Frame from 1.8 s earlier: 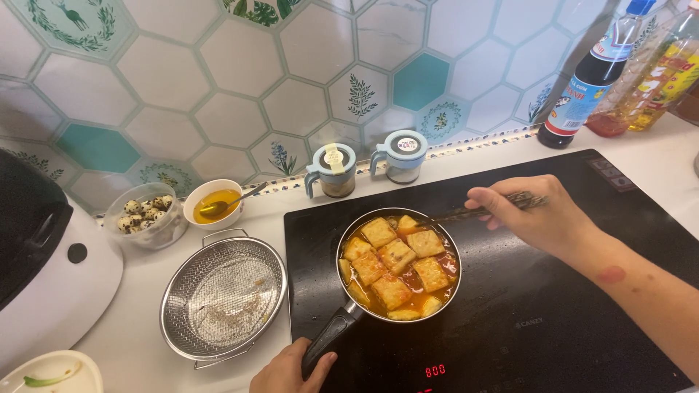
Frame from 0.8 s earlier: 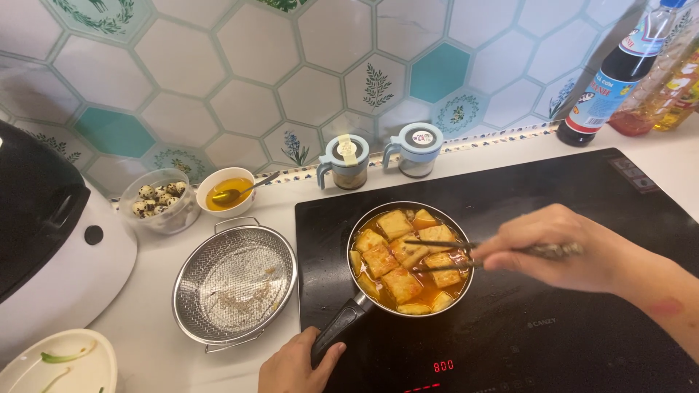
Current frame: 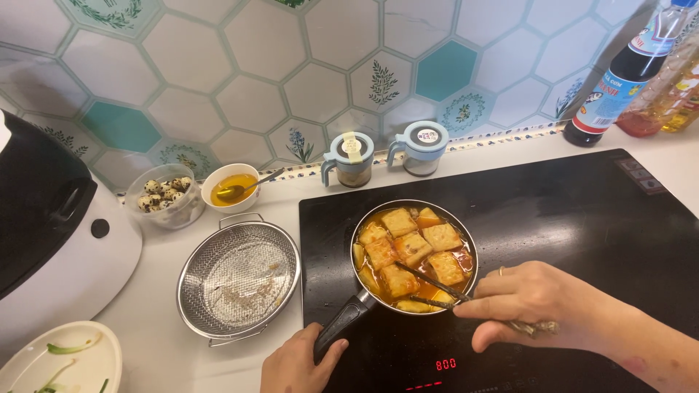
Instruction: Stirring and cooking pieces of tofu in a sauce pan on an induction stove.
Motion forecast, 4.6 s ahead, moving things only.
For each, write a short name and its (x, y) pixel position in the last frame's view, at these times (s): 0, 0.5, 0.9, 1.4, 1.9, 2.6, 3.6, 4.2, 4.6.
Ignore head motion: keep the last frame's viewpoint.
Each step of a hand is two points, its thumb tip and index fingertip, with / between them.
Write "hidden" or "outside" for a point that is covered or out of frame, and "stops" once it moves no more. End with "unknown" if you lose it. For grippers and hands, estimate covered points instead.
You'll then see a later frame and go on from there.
pair of dark chopsticks: (470, 299) (483, 236) (484, 235) (487, 244) (478, 249) (502, 230) (505, 258) (484, 259) (503, 260)
right hand: (476, 350)/(465, 315) (516, 185)/(492, 223) (519, 178)/(494, 220) (507, 208)/(487, 227) (504, 212)/(484, 237) (551, 172)/(517, 217) (508, 225)/(506, 246) (497, 232)/(489, 254) (508, 227)/(504, 252)

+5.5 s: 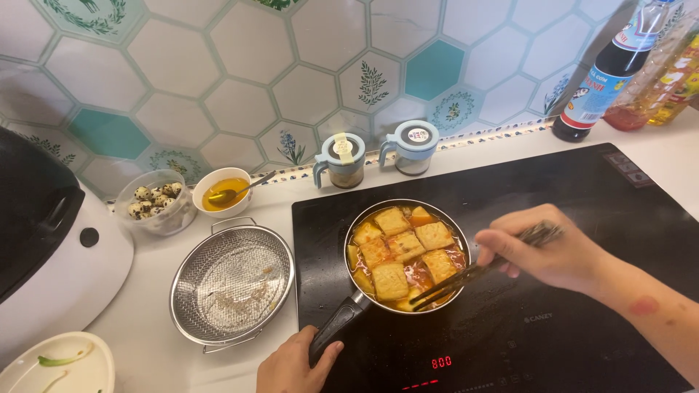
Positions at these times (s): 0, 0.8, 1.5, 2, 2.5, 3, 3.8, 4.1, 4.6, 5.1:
pair of dark chopsticks: (485, 267) (472, 251) (426, 277) (445, 214) (462, 207) (454, 204) (438, 229) (411, 249) (406, 252) (447, 252)
square fried tofu piece: (390, 282) (405, 286) (396, 281) stops
right hand: (485, 238)/(484, 260) (479, 228)/(473, 246) (425, 313)/(416, 289) (474, 177)/(459, 201) (493, 159)/(466, 200) (483, 156)/(457, 196) (429, 224)/(436, 230) (410, 263)/(414, 261) (402, 257)/(405, 253) (445, 245)/(447, 253)

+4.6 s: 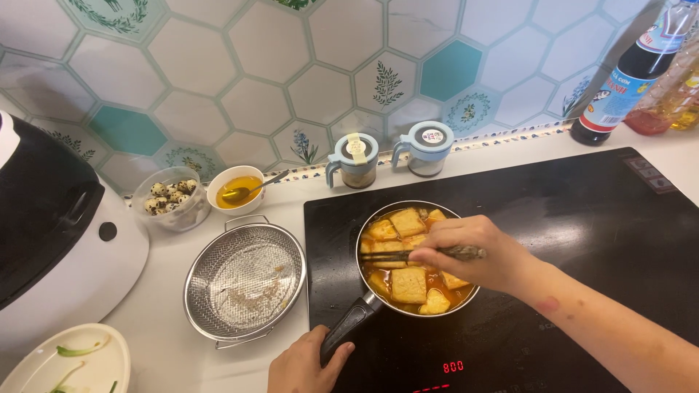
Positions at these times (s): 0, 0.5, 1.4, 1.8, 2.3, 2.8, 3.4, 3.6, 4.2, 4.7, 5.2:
pair of dark chopsticks: (421, 254) (461, 255) (538, 299) (511, 293) (533, 226) (547, 215) (548, 212) (536, 217) (529, 244) (536, 245) (506, 261)
right hand: (416, 259)/(419, 256) (460, 249)/(461, 257) (541, 335)/(526, 316) (510, 341)/(501, 304) (577, 164)/(542, 214) (597, 148)/(555, 201) (585, 145)/(555, 199) (545, 168)/(534, 209) (513, 211)/(521, 239) (520, 218)/(521, 236) (512, 241)/(503, 256)

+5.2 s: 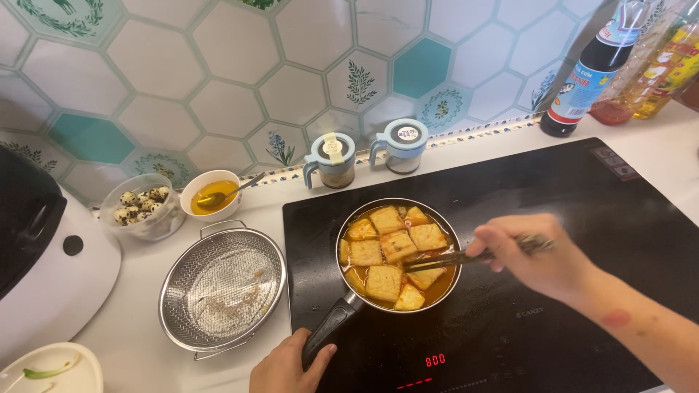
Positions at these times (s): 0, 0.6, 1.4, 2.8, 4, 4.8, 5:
pair of dark chopsticks: (476, 254) (486, 268) (467, 273) (487, 255) (509, 237) (479, 234) (477, 229)
right hand: (481, 234)/(473, 250) (483, 256)/(483, 265) (457, 267)/(467, 276) (485, 229)/(482, 251) (516, 208)/(508, 228) (486, 222)/(481, 233) (484, 214)/(476, 220)

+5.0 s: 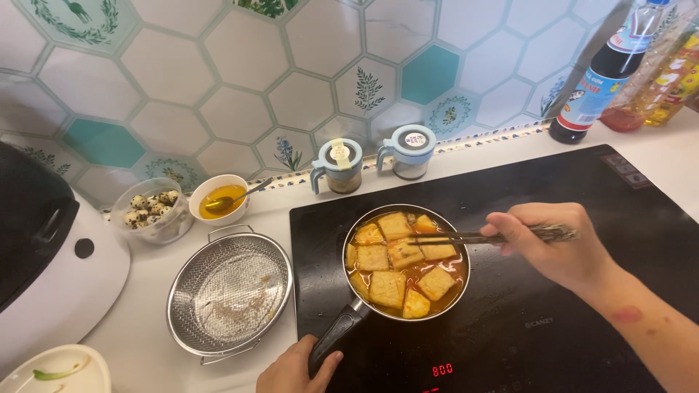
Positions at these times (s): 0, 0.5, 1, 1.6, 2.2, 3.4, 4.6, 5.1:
pair of dark chopsticks: (489, 237) (434, 245) (470, 215) (520, 240) (519, 250) (458, 253) (509, 240) (484, 239)
left hand: (336, 356)/(316, 349) (336, 358)/(317, 355) (335, 357)/(315, 348) (336, 351)/(315, 341) outside/(427, 383) (338, 339)/(318, 339) stops
right hand: (496, 222)/(488, 228) (443, 244)/(432, 238) (484, 210)/(475, 205) (523, 224)/(517, 228) (526, 236)/(519, 237) (461, 251)/(457, 244) (502, 239)/(507, 234) (482, 238)/(480, 232)

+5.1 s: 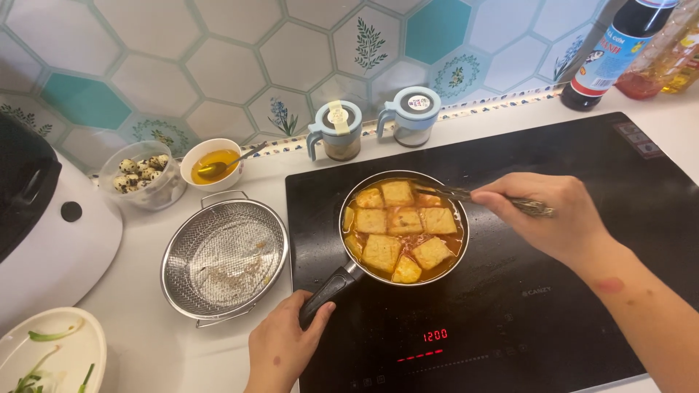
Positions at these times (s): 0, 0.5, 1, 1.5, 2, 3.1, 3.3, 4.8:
pair of dark chopsticks: (483, 199) (492, 190) (487, 184) (468, 201) (481, 191) (477, 179) (463, 190) (494, 195)
left hand: (330, 305)/(312, 303) (332, 306)/(313, 307) (330, 307)/(313, 303) (333, 315)/(316, 313) (409, 334)/(392, 328) (323, 302)/(304, 295) stops
right hand: (480, 197)/(479, 192) (496, 177)/(490, 176) (496, 175)/(486, 173) (482, 198)/(469, 194) (493, 184)/(483, 181) (482, 174)/(477, 169) (460, 195)/(456, 184) (487, 170)/(491, 187)

